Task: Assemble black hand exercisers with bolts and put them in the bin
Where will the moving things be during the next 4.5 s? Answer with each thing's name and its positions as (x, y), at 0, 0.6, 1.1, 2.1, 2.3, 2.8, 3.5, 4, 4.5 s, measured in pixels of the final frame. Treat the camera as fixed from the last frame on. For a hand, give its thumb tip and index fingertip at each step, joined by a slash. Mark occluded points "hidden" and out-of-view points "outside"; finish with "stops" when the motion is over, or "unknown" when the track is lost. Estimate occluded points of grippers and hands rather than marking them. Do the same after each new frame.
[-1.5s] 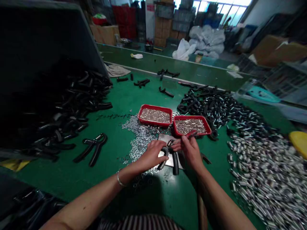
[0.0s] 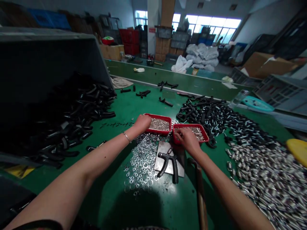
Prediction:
wooden-handled claw hammer: (201, 195) (201, 195) (201, 195) (201, 195) (201, 195) (212, 199) (190, 166) (198, 184) (200, 184)
left hand: (149, 122)/(149, 123) (149, 124)/(150, 123) (158, 157)/(157, 156) (170, 156)/(169, 156) (170, 157)/(169, 157) (166, 151)/(169, 151) (150, 123)/(151, 123) (153, 120)/(154, 120) (169, 144)/(170, 146)
right hand: (176, 133)/(175, 134) (161, 124)/(161, 125) (182, 156)/(183, 157) (189, 166)/(186, 159) (199, 184)/(197, 172) (207, 191)/(200, 191) (190, 171)/(189, 175) (196, 179)/(193, 181) (196, 179)/(193, 180)

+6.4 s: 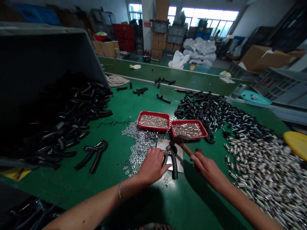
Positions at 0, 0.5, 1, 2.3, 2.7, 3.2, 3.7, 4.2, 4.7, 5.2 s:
black hand exerciser: (170, 159) (121, 149) (98, 152) stops
wooden-handled claw hammer: (193, 157) (209, 187) (205, 201) hidden hidden hidden hidden (236, 194) stops
black plastic handle with side arm: hidden hidden hidden hidden hidden hidden hidden (117, 113) (174, 173) (164, 165)
silver coil spring: hidden hidden hidden (183, 167) (178, 165) (177, 162) (195, 155) (194, 154) (186, 151) (184, 160)
left hand: (172, 164)/(167, 156) (115, 154)/(116, 149) (122, 156)/(133, 148) (174, 160)/(173, 157) (178, 161)/(178, 160) (172, 165)/(175, 162) unknown
right hand: (193, 158)/(194, 164) (204, 183)/(203, 177) (198, 189)/(197, 178) (187, 164)/(188, 164) (183, 161)/(183, 163) (179, 161)/(178, 157) (194, 156)/(193, 154) (192, 152)/(191, 150) (183, 150)/(182, 148) (182, 160)/(180, 159)

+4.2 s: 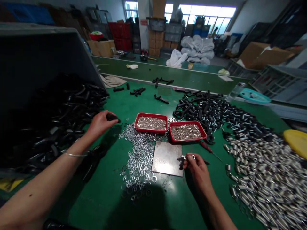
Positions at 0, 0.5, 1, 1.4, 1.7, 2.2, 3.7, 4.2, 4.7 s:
black plastic handle with side arm: (110, 118) (171, 179) (160, 170) (164, 181) (165, 174) (166, 159) (162, 166) (161, 164) (163, 159)
silver coil spring: (191, 158) (183, 155) (181, 165) (176, 165) (172, 160) (167, 150) (160, 151) (157, 147) (158, 142)
left hand: (119, 122)/(117, 119) (171, 185)/(175, 171) (167, 170)/(168, 159) (172, 184)/(174, 173) (171, 165)/(170, 166) (173, 152)/(170, 155) (165, 152)/(166, 153) (163, 148)/(164, 151) (165, 144)/(166, 148)
right hand: (189, 155)/(188, 154) (180, 155)/(179, 153) (179, 166)/(177, 164) (176, 165)/(174, 166) (175, 162)/(172, 161) (193, 149)/(189, 148) (168, 164)/(170, 160) (196, 156)/(192, 149) (224, 134)/(222, 132)

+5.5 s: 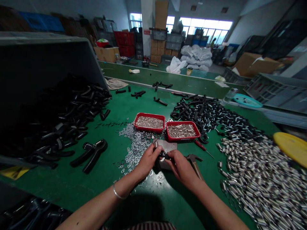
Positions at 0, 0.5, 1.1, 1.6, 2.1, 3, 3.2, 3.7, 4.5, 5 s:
wooden-handled claw hammer: (200, 178) (200, 178) (200, 178) (200, 178) (200, 178) (200, 178) (200, 178) (200, 179) (199, 173) (194, 170)
black plastic handle with side arm: (159, 161) (160, 163) (160, 163) (160, 162) (161, 167) (160, 153) (160, 153) (160, 153) (161, 154) (161, 156)
silver coil spring: (156, 145) (158, 148) (157, 149) (158, 147) (161, 152) (170, 151) stops
adjusting bolt with black knob: (167, 157) (164, 158) (161, 158) (164, 157) hidden hidden hidden hidden hidden hidden
left hand: (162, 146)/(163, 148) (162, 150)/(162, 152) (160, 149)/(161, 151) (161, 150)/(162, 151) (162, 152)/(163, 152) (166, 137)/(165, 137) (173, 128)/(173, 129) (176, 129)/(176, 130) (165, 145)/(163, 147) (167, 148)/(164, 149)
right hand: (167, 159)/(168, 157) (168, 152)/(162, 165) (163, 157)/(161, 167) (164, 159)/(164, 165) (165, 158)/(165, 160) (177, 134)/(178, 136) (178, 134)/(178, 133) (201, 184)/(199, 175) (195, 165)/(192, 169) (190, 166)/(190, 172)

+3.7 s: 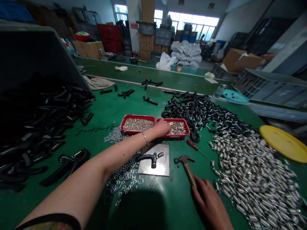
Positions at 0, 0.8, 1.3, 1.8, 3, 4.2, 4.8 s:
wooden-handled claw hammer: (193, 183) (192, 178) (187, 175) (182, 169) (192, 176) stops
black plastic handle with side arm: (150, 158) (152, 159) (153, 162) (152, 161) (182, 180) (165, 177) (161, 180)
black plastic handle with curved hook: (195, 135) (195, 135) (195, 135) (195, 135) (198, 136) (150, 168) (152, 166)
silver coil spring: (161, 155) (161, 154) (161, 156) (161, 159) (190, 178) (167, 155) (164, 157)
left hand: (168, 130)/(167, 131) (155, 149)/(153, 151) (158, 153)/(155, 154) (153, 170)/(156, 147) (200, 134)/(200, 134) (157, 156)/(158, 159) (156, 157)/(155, 158)
right hand: (195, 189)/(193, 178) (188, 169)/(185, 173) (182, 172)/(183, 177) (178, 170)/(180, 176) (192, 177)/(185, 171) (165, 157)/(166, 161) (162, 162)/(164, 168)

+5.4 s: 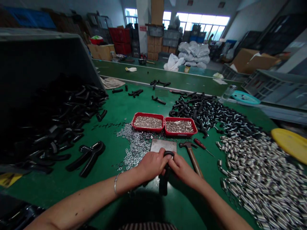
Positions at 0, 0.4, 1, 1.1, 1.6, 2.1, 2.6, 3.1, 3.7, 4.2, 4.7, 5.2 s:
red-handled screwdriver: (203, 147) (203, 147) (203, 147) (203, 147) (203, 147) (203, 147) (203, 147) (203, 147) (203, 147) (203, 147) (205, 139) (171, 142)
wooden-handled claw hammer: (197, 168) (197, 168) (197, 168) (197, 168) (197, 168) (197, 168) (197, 168) (204, 170) (189, 162) (197, 185) stops
black plastic handle with side arm: (165, 176) (162, 164) (162, 164) (162, 164) (162, 164) (162, 164) (161, 163) (162, 164) (165, 159) (164, 163) stops
black plastic handle with curved hook: (160, 162) (158, 152) (158, 152) (158, 152) (158, 152) (158, 152) (163, 151) (165, 151) (161, 151) (157, 155) (158, 152) (155, 157)
silver coil spring: (170, 152) (168, 151) (168, 151) (168, 151) (168, 151) (168, 151) (168, 152) (168, 152) (165, 150) (163, 148) (162, 147) (160, 146)
left hand: (168, 157)/(165, 155) (168, 130)/(167, 130) (171, 125)/(171, 127) (171, 124)/(172, 126) (173, 125)/(173, 124) (173, 125)/(174, 125) (162, 148)/(162, 149) (165, 153)/(165, 155) (164, 161)/(161, 143) (157, 148)/(156, 138) (160, 156)/(159, 148) (157, 157)/(156, 149)
right hand: (166, 156)/(165, 160) (181, 128)/(181, 130) (176, 126)/(176, 126) (177, 126)/(176, 126) (182, 121)/(181, 122) (174, 147)/(174, 149) (172, 146)/(171, 147) (193, 159)/(195, 160) (184, 165)/(181, 160) (201, 159)/(200, 160) (201, 143)/(204, 142) (167, 142)/(169, 143)

